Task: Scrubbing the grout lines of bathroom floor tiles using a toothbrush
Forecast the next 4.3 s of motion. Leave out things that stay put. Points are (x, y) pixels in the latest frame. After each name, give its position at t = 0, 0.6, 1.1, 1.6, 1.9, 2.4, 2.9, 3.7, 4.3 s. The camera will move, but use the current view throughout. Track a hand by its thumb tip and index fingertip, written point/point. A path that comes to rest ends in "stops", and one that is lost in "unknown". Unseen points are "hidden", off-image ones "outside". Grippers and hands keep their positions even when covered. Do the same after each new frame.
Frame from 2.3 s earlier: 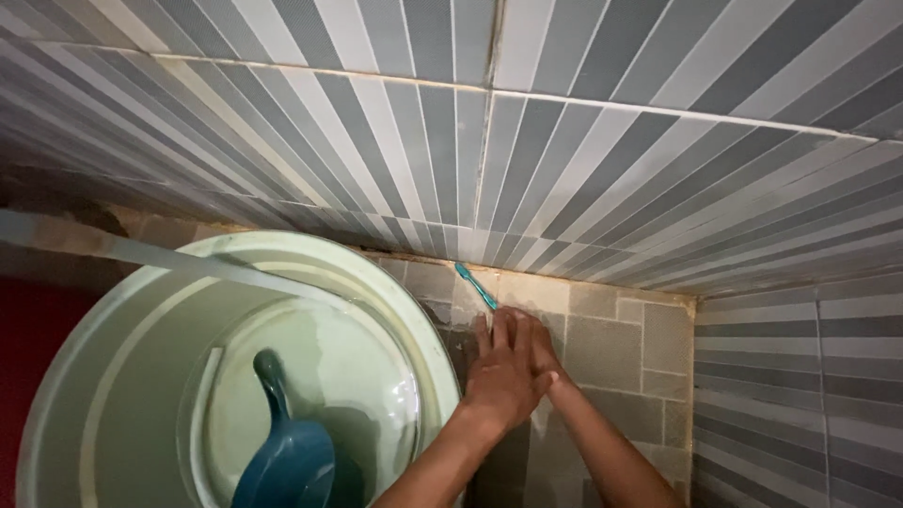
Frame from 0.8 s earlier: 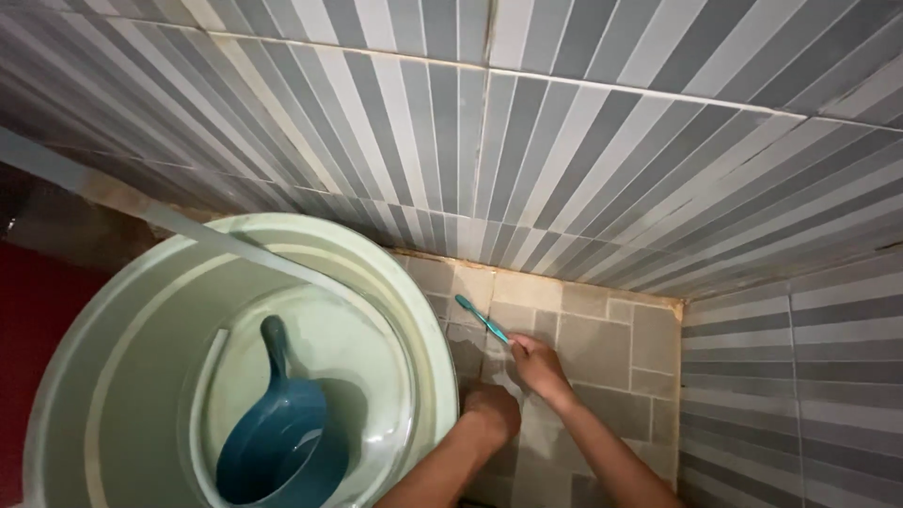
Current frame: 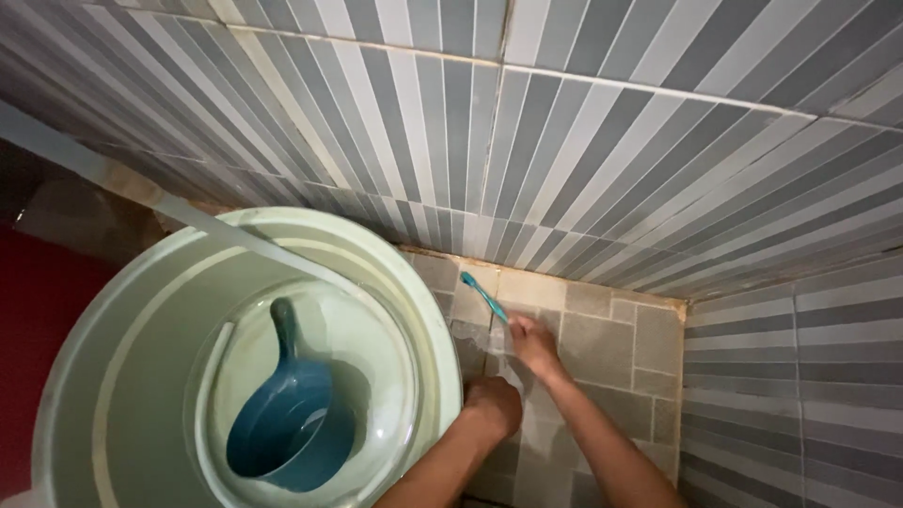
teal toothbrush: (491, 302) (504, 310) (509, 302) (503, 301) (500, 355) (507, 337) (501, 327) (513, 337) (499, 330)
right hand: (512, 323)/(506, 318) (525, 333)/(519, 328) (528, 325)/(520, 323) (521, 324)/(515, 320) (521, 370)/(510, 376) (529, 359)/(516, 358) (524, 344)/(512, 348) (539, 358)/(527, 357) (521, 349)/(511, 344)

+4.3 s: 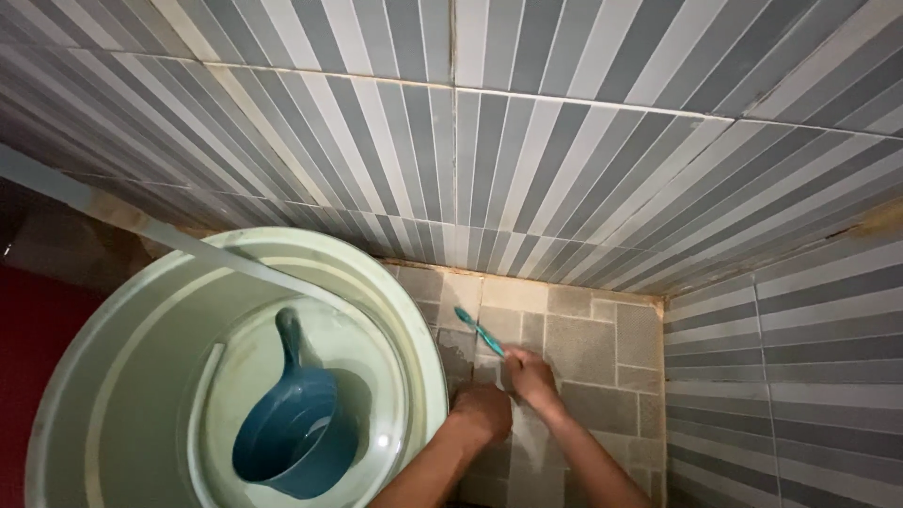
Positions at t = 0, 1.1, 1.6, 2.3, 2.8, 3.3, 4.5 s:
teal toothbrush: (487, 337) (506, 348) (480, 332) (198, 464) outside outside (106, 351)
left hand: (496, 423)/(493, 413) (516, 358)/(526, 368) (493, 328)/(496, 353) (285, 500)/outside outside outside (146, 391)/(100, 387)
right hand: (509, 355)/(500, 351) (519, 378)/(509, 380) (564, 336)/(551, 312) (483, 466)/(488, 372) unknown

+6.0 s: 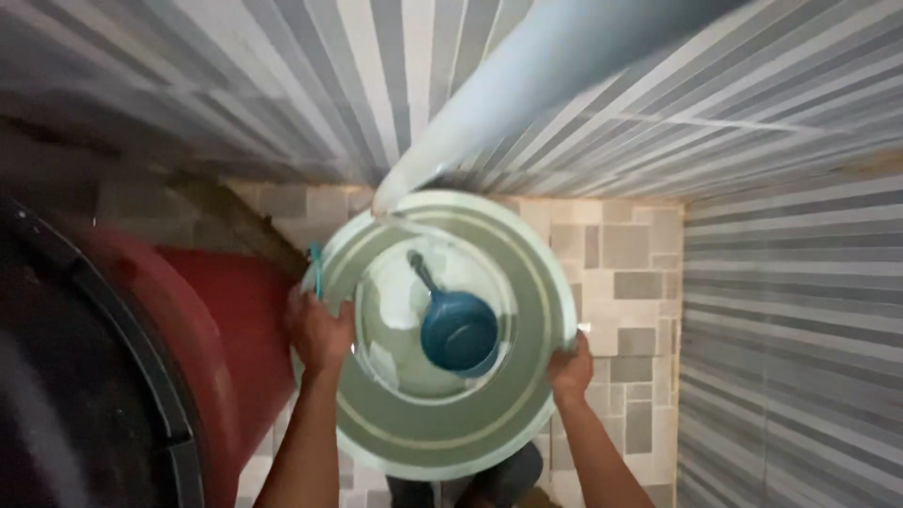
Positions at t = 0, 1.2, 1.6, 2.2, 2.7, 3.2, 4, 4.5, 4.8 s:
teal toothbrush: (317, 279) (480, 309) (527, 297) (510, 316) (454, 344) (423, 323) (485, 275) (502, 255) (502, 273)
large pale green plastic basin: (437, 334) (597, 389) (627, 385) (626, 374) stops
left hand: (348, 300)/(321, 296) (500, 336)/(484, 330) (541, 327)/(527, 314) (522, 322)/(509, 314) (473, 362)/(463, 363) (413, 352)/(424, 343) (466, 289)/(480, 276) (482, 265)/(498, 256) (482, 280)/(492, 275)
right hand: (572, 333)/(577, 323) (716, 449)/(724, 427) (737, 457)/(746, 429) (728, 417)/(745, 406) (590, 389)/(618, 348) (502, 370)/(526, 336) (515, 329)/(525, 303) (510, 328)/(524, 304) (510, 322)/(524, 299)

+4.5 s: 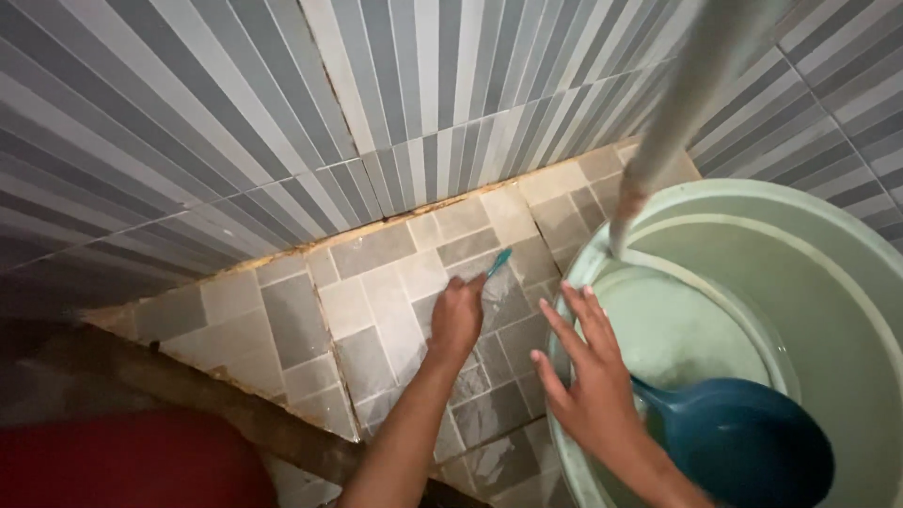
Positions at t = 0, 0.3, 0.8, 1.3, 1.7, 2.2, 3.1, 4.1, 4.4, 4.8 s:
teal toothbrush: (491, 271) (502, 294) (477, 276) (456, 250) (459, 242) (457, 242) (463, 227) (444, 223) (426, 232) (439, 221)
left hand: (471, 295)/(487, 274) (479, 313)/(490, 303) (459, 299)/(470, 288) (442, 273)/(452, 266) (443, 265)/(453, 254) (433, 280)/(447, 261) (442, 255)/(458, 240) (422, 251)/(440, 234) (411, 255)/(422, 244) (413, 244)/(427, 235)
right hand: (539, 354)/(542, 305) (536, 344)/(540, 298) (503, 297)/(500, 266) (495, 290)/(494, 254) (492, 262)/(499, 221) (497, 258)/(503, 218) (505, 253)/(510, 213) stops

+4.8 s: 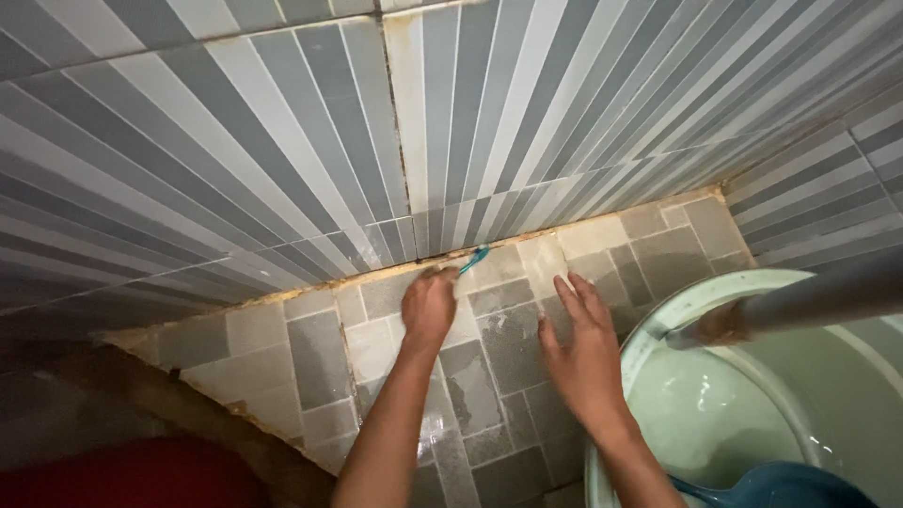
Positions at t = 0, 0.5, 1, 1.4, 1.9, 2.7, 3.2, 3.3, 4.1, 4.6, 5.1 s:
teal toothbrush: (468, 264) (464, 262) (459, 273) (468, 305) (473, 329) (461, 316) (469, 307) (476, 319) (515, 337) (523, 361) (542, 375)
left hand: (440, 286)/(454, 277) (442, 280)/(457, 272) (443, 295)/(457, 288) (454, 330)/(467, 320) (461, 348)/(469, 337) (451, 333)/(462, 326) (458, 331)/(467, 327) (464, 344)/(472, 347) (492, 343)/(503, 351) (504, 368)/(516, 366) (522, 376)/(532, 384)
right hand: (543, 320)/(553, 278) (542, 319)/(553, 278) (543, 319)/(555, 279) (543, 317)/(554, 277) (530, 312)/(526, 275) (580, 299)/(541, 272) (596, 299)/(551, 265) (597, 299)/(552, 266) (609, 293)/(560, 257) (561, 296)/(541, 274) (573, 300)/(543, 280)

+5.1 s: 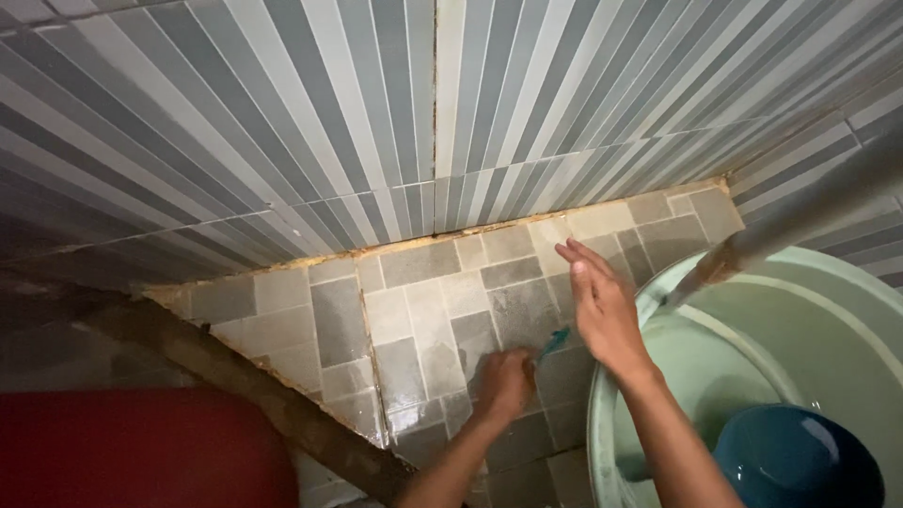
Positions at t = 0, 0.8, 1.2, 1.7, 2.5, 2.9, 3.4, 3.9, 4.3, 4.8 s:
teal toothbrush: (547, 349) (491, 298) (506, 385) (489, 378) (460, 284) (452, 297) (441, 291) (459, 293) (470, 279) (482, 278)
left hand: (529, 348)/(537, 358) (476, 322)/(488, 315) (484, 404)/(497, 389) (469, 395)/(480, 383) (452, 300)/(461, 292) (443, 318)/(451, 311) (434, 312)/(441, 305) (445, 309)/(458, 303) (457, 295)/(466, 292) (466, 294)/(476, 294)
right hand: (580, 261)/(553, 246) (581, 270)/(559, 249) (583, 268)/(561, 247) (579, 271)/(558, 249) (580, 274)/(556, 252) (563, 271)/(545, 249) (498, 272)/(503, 244) (520, 260)/(519, 241) (531, 251)/(522, 235) (529, 255)/(520, 236)

